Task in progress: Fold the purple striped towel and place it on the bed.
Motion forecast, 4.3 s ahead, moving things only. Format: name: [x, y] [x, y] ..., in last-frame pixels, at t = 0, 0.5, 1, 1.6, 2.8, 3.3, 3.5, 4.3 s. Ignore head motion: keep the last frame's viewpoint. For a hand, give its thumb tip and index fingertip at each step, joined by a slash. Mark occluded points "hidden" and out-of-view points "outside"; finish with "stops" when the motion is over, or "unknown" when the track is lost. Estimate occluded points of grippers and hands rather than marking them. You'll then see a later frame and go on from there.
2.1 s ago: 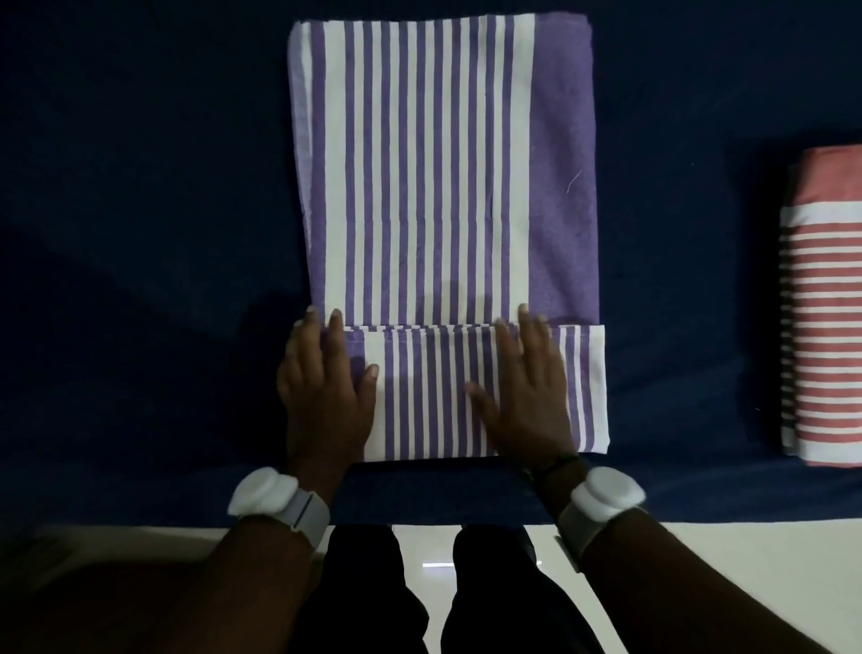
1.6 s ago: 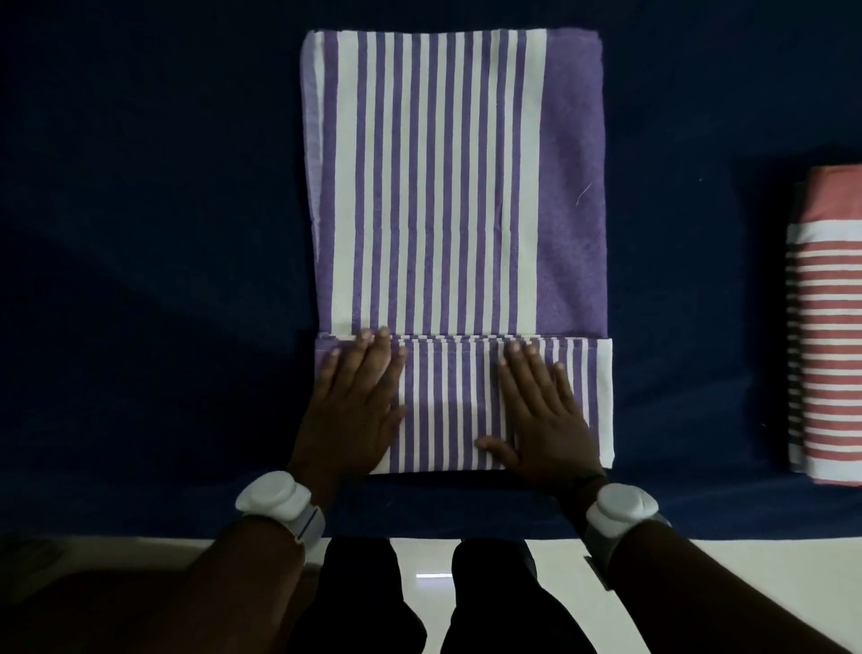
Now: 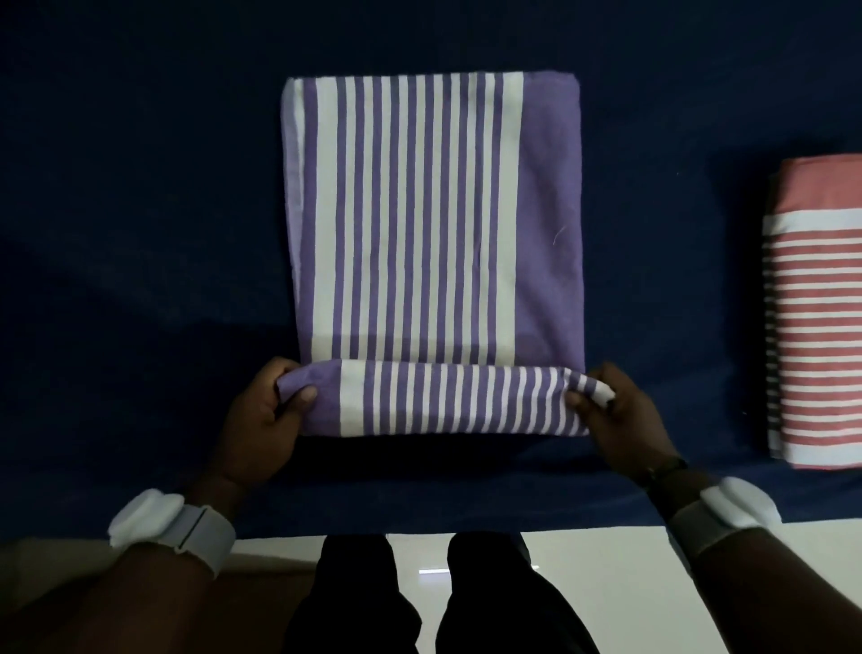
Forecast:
purple and white striped towel: [438, 256] [438, 236] [435, 238] [432, 235] [430, 238] [430, 233] [427, 251] [430, 252]
left hand: [313, 391]/[315, 382] [319, 345]/[322, 323] [309, 329]/[310, 312] [311, 304]/[317, 301] [354, 385]/[318, 303] [316, 360]/[318, 333] [298, 367]/[306, 346] [302, 282]/[306, 273]
right hand: [567, 397]/[578, 398] [559, 348]/[562, 331] [566, 328]/[566, 332] [569, 301]/[578, 324] [508, 374]/[562, 289] [547, 352]/[548, 325] [562, 367]/[557, 353] [557, 293]/[564, 273]

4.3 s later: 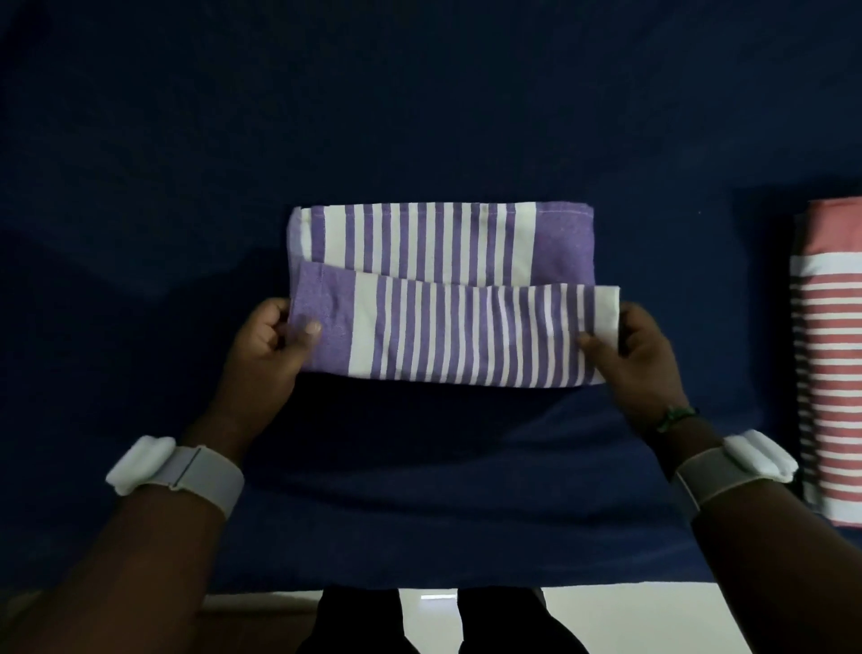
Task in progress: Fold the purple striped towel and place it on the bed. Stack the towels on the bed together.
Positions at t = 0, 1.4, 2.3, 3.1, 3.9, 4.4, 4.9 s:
purple and white striped towel: [448, 294] [450, 279] [453, 281] [414, 268] [370, 271] stops
red and white striped towel: [832, 359] [832, 359] [832, 359] [832, 359] [832, 359] [832, 359] [848, 344]
left hand: [315, 325]/[319, 316] [346, 268]/[318, 225] [328, 278]/[318, 266] [262, 254]/[259, 224] [578, 312]/[580, 295] [823, 351]/[807, 337] outside
right hand: [580, 336]/[587, 316] [563, 266]/[587, 244] [530, 280]/[569, 280] [524, 272]/[541, 257] [627, 308]/[637, 302] [799, 400]/[860, 376] outside

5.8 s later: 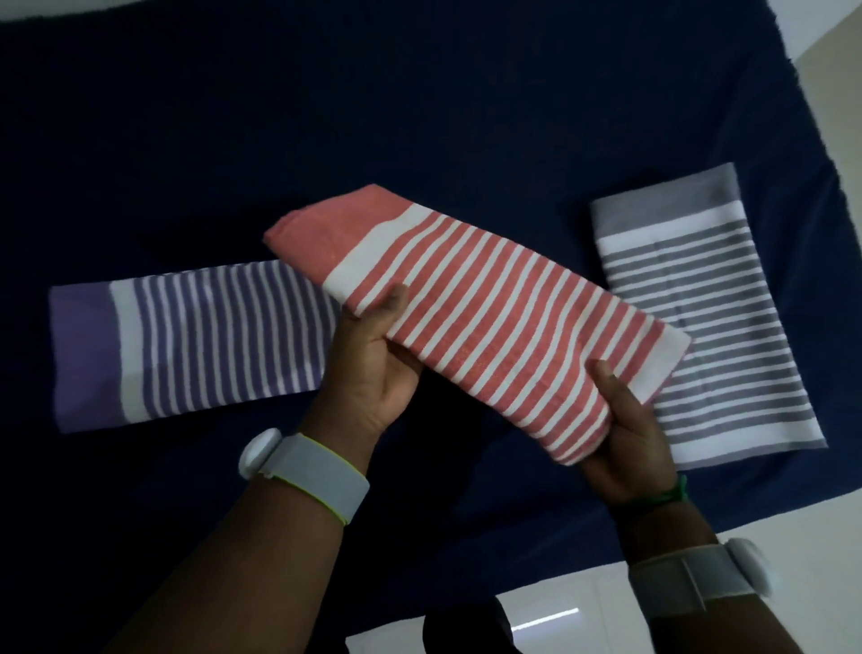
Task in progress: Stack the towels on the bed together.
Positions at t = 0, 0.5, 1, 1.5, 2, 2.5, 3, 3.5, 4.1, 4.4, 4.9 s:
red and white striped towel: [485, 313] [219, 280] [233, 321] [227, 331] [248, 343] stops
grey and white striped towel: [707, 321] [707, 321] [707, 321] [707, 321] [707, 321] [707, 321] [650, 304] [597, 302] [330, 258] [211, 284] [262, 322]
left hand: [404, 287]/[401, 266] [15, 332]/[45, 307] [128, 382]/[136, 368] [117, 389]/[129, 381] [359, 350]/[400, 352] [587, 305]/[596, 322] [694, 298]/[680, 296] [621, 286]/[630, 273] [108, 261]/[149, 245] outside [80, 398]/[105, 381]
right hand: [593, 370]/[583, 337] [330, 280]/[336, 244] [340, 284]/[343, 273] [347, 310]/[356, 299] [484, 320]/[483, 327] [630, 375]/[660, 354] [684, 371]/[684, 365] [695, 375]/[649, 360] [423, 290]/[439, 226] [297, 290]/[307, 231] [337, 311]/[333, 292]

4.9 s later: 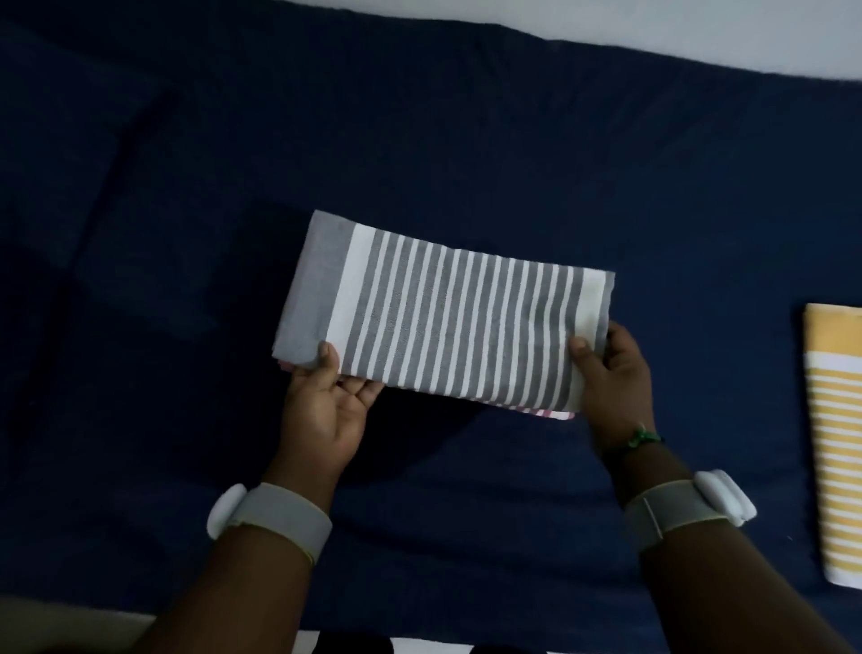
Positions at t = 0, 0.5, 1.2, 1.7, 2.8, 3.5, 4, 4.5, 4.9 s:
yellow and white striped towel: [838, 445] [838, 445] [838, 445] [838, 445] outside [798, 350] [610, 287] [465, 362] [472, 333]
left hand: [334, 346]/[341, 336] [317, 329]/[278, 343] [349, 336]/[342, 325] [452, 335]/[451, 314] outside/[833, 446] [744, 342]/[756, 330] [445, 264]/[474, 234] [320, 314]/[358, 322] [347, 299]/[350, 288]
right hand: [574, 342]/[577, 324] [553, 352]/[577, 353] [562, 328]/[573, 318] [593, 349]/[614, 335] outside [775, 422]/[752, 435] [672, 355]/[666, 323] [603, 329]/[592, 308] [602, 307]/[598, 303]

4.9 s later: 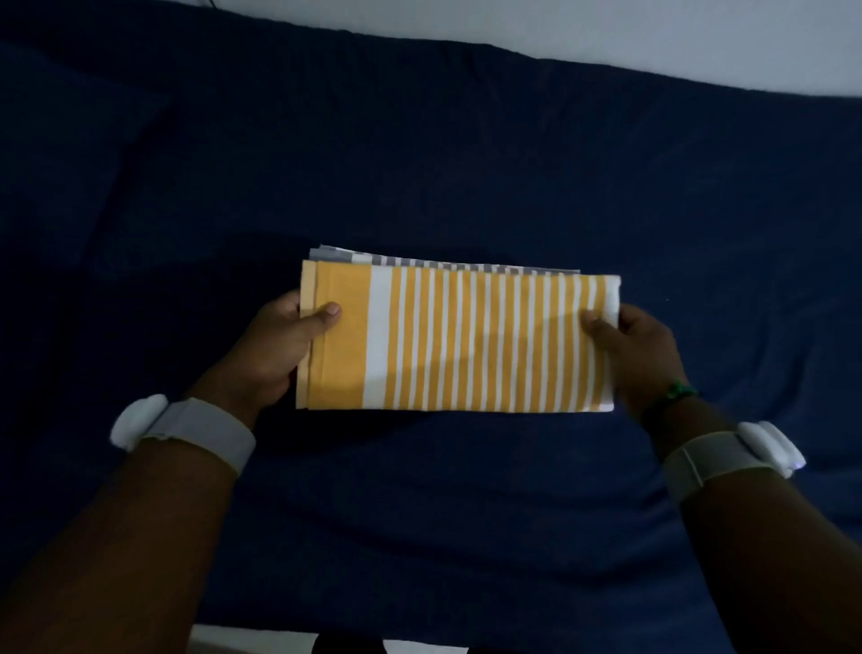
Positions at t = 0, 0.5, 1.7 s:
left hand: [340, 305]/[343, 295] [326, 290]/[325, 278] [332, 294]/[325, 306]
right hand: [587, 313]/[584, 309] [584, 308]/[584, 309] [568, 313]/[579, 335]

